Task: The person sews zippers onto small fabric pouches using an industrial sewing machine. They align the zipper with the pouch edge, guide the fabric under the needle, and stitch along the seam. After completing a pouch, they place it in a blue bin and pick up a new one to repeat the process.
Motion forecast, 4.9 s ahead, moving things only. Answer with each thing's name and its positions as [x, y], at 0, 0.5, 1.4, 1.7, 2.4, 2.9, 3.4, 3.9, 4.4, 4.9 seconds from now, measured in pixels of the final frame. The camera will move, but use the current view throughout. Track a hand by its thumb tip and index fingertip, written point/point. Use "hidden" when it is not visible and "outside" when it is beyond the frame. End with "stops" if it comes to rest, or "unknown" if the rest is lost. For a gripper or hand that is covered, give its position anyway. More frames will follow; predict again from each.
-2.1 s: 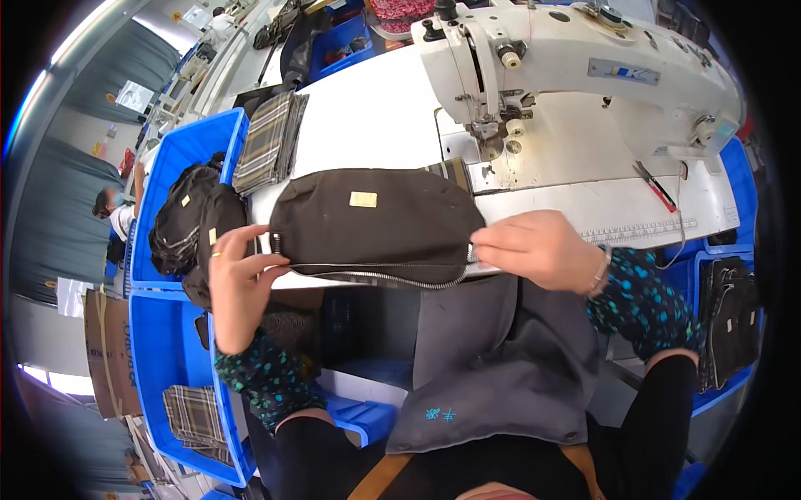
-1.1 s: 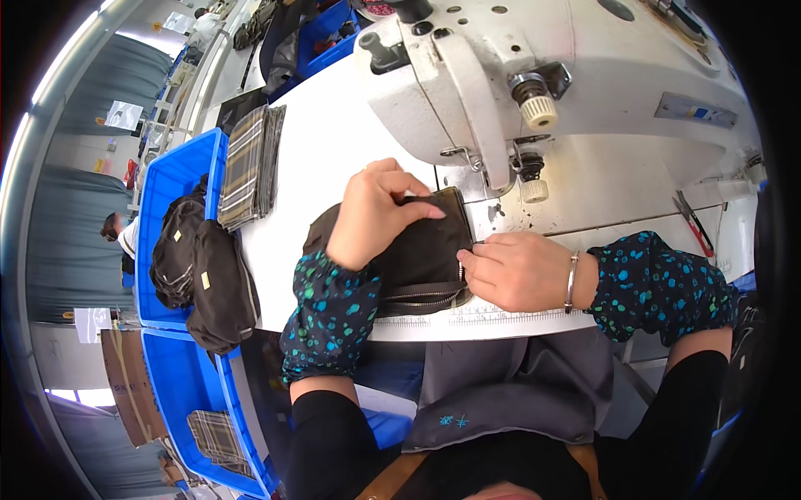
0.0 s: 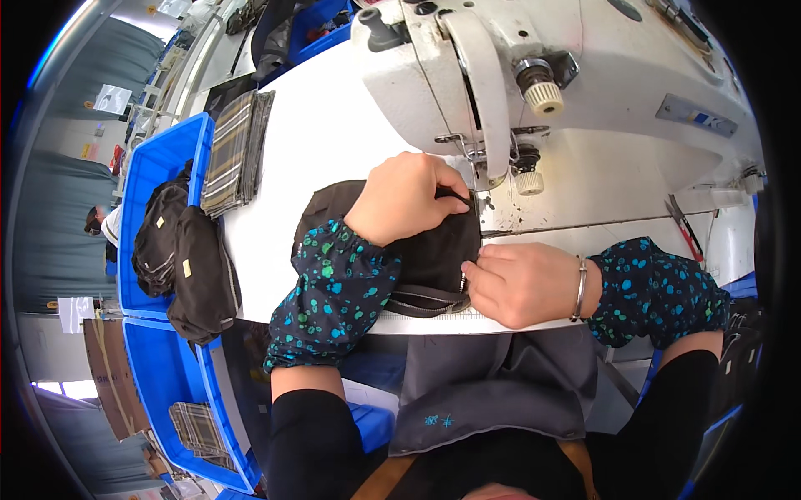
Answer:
black zippered pouch panel: [403, 250] [401, 252] [391, 247] [392, 245] [392, 217] [381, 197] [391, 199] [392, 203] [380, 183] [382, 182]
plaid lining piece: [439, 198] [439, 198] [448, 301] [448, 301] [449, 271] [455, 249] [342, 254] [342, 248] [343, 241] [343, 235]
left hand: [458, 207]/[459, 197] [452, 201]/[442, 189] [450, 189]/[443, 185] [451, 194]/[442, 187] [460, 163]/[458, 148] [466, 204]/[450, 179] [465, 240]/[472, 215] [474, 238]/[481, 216] [471, 202]/[473, 181] [461, 222]/[468, 205]
right hand: [493, 294]/[479, 282] [485, 269]/[482, 249] [487, 258]/[482, 240] [488, 259]/[482, 240] [498, 234]/[485, 212] [498, 218]/[486, 196] [493, 262]/[491, 244] [496, 280]/[491, 255] [489, 245]/[489, 227] [488, 256]/[487, 238]

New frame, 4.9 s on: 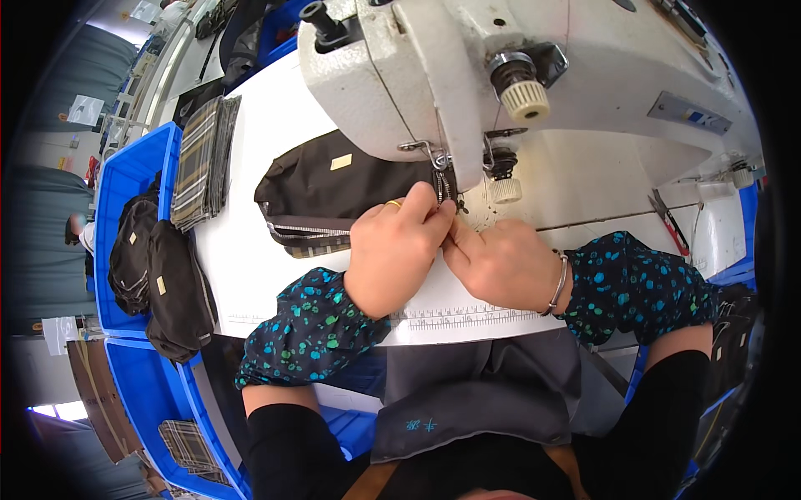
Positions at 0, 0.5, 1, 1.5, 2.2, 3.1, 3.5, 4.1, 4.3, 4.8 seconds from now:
black zippered pouch panel: [350, 187] [354, 186] [353, 189] [337, 204] [351, 201] [393, 273] [389, 269] [391, 264] [393, 269] [390, 245]
plaid lining piece: [313, 245] [315, 242] [315, 245] hidden hidden [457, 297] [443, 278] [440, 270] [443, 275] [439, 263]
left hand: [434, 226]/[441, 208] [432, 240]/[441, 207] [430, 235]/[444, 209] [434, 207]/[446, 177] [437, 216]/[443, 189] [418, 204]/[410, 203] [425, 238]/[428, 210] [427, 246]/[451, 219] [431, 243]/[454, 219] [438, 252]/[450, 233]
right hand: [465, 260]/[462, 241] [465, 261]/[460, 242] [464, 259]/[460, 241] [466, 228]/[462, 212] [468, 232]/[467, 223] [464, 215]/[454, 197] [466, 250]/[466, 239] [472, 286]/[471, 265] [475, 287]/[476, 267] [479, 293]/[477, 267]

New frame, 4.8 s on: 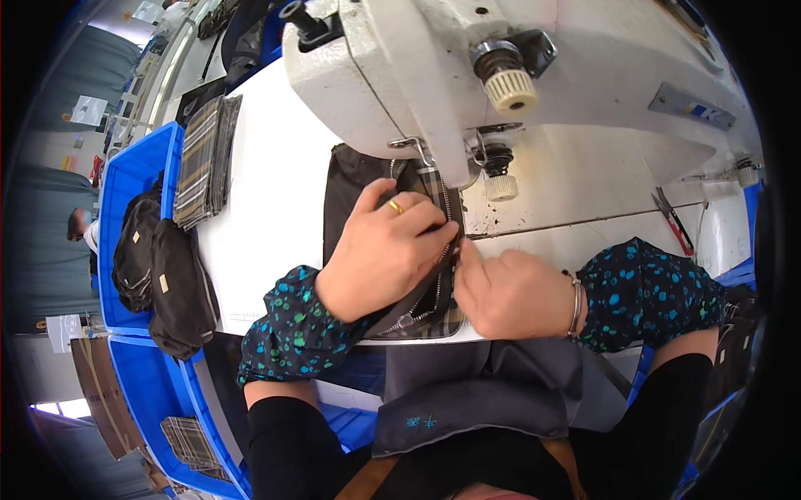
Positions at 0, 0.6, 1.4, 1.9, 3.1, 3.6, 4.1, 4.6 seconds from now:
black zippered pouch panel: [388, 244] [384, 232] [375, 207] [370, 193] [374, 186] [373, 194] [364, 176] [356, 160]
plaid lining piece: [438, 262] [434, 275] [432, 255] [412, 241] [425, 199] [425, 184] [423, 168] hidden
left hand: [436, 251]/[448, 232] [438, 242]/[449, 228] [421, 204]/[420, 182] [335, 145]/[331, 144] [414, 259]/[442, 247] [441, 264]/[449, 254] [443, 238]/[452, 222] [428, 214]/[436, 195]
right hand: [479, 292]/[476, 266] [477, 296]/[472, 270] [463, 209]/[456, 186] [471, 254]/[479, 250] [480, 264]/[483, 262] [477, 286]/[481, 276] [479, 261]/[473, 242] [477, 233]/[458, 203]

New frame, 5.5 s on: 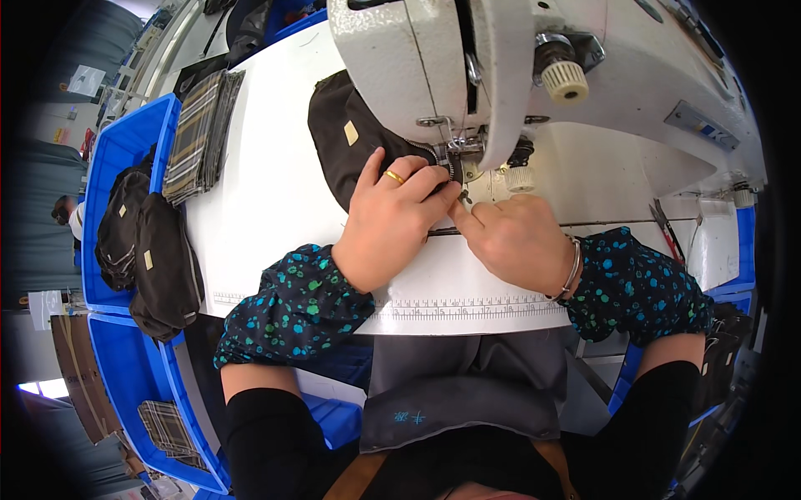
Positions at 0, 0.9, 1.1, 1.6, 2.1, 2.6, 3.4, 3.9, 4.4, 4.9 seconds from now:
black zippered pouch panel: [360, 144] [343, 166] [348, 197] [348, 198] [354, 196] [337, 188] [347, 199] [351, 198] [348, 200] [346, 192]
plaid lining piece: hidden hidden [349, 145] [347, 143] [344, 142] [339, 138] [330, 153] [323, 150] [313, 152] [306, 148]
left hand: [434, 211]/[451, 188] [436, 201]/[442, 173] [442, 217]/[444, 182] [439, 219]/[447, 173] [418, 245]/[441, 194] [419, 196]/[429, 175] [438, 201]/[449, 185] [423, 214]/[449, 184] [427, 218]/[452, 185] [430, 207]/[448, 171]
right hand: [476, 231]/[460, 203] [473, 207]/[475, 204] [477, 209]/[480, 207] [476, 213]/[480, 208] [480, 208]/[482, 204] [457, 248]/[446, 222] [466, 243]/[464, 224] [469, 244]/[470, 226] [469, 250]/[465, 226] [471, 233]/[465, 208]

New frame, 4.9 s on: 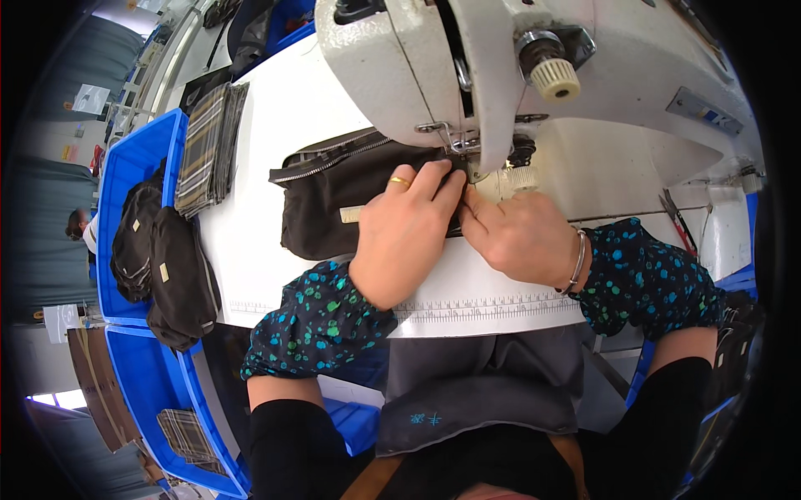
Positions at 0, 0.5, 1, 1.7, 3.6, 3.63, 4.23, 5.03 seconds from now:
black zippered pouch panel: [355, 197] [359, 202] [354, 191] [346, 185] [342, 166] [342, 166] [351, 169] [403, 251]
plaid lining piece: [313, 156] hidden hidden hidden hidden hidden hidden [460, 215]
left hand: [439, 209]/[455, 172] [448, 232]/[460, 203] [451, 205]/[461, 183] [440, 200]/[453, 173] [436, 180]/[446, 166] [436, 180]/[447, 166] [413, 195]/[440, 165] [435, 219]/[449, 186]
right hand: [481, 232]/[474, 209] [483, 267]/[474, 241] [481, 241]/[476, 216] [483, 235]/[466, 207] [491, 219]/[479, 194] [491, 219]/[478, 194] [471, 242]/[468, 210] [476, 284]/[474, 258]

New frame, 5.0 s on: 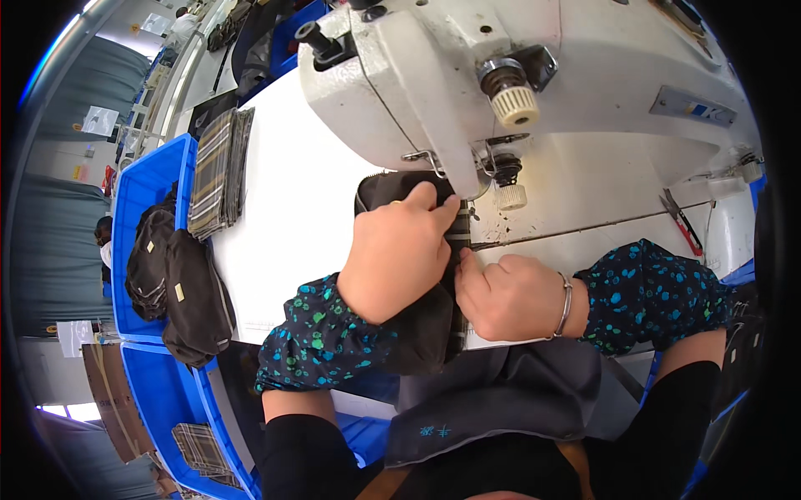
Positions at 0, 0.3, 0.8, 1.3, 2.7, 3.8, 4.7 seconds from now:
black zippered pouch panel: [407, 269] [414, 275] [411, 259] [413, 252] [401, 195] [403, 196] [392, 175]
left hand: [436, 237]/[448, 203] [453, 250]/[462, 214] [457, 248]/[456, 221] [449, 298]/[467, 260] [436, 262]/[446, 231] [443, 263]/[447, 257] [433, 235]/[450, 208]
right hand: [480, 298]/[476, 272] [487, 302]/[483, 273] [487, 288]/[486, 261] [490, 336]/[498, 314] [485, 255]/[480, 246] [483, 264]/[474, 249] [489, 255]/[497, 255]

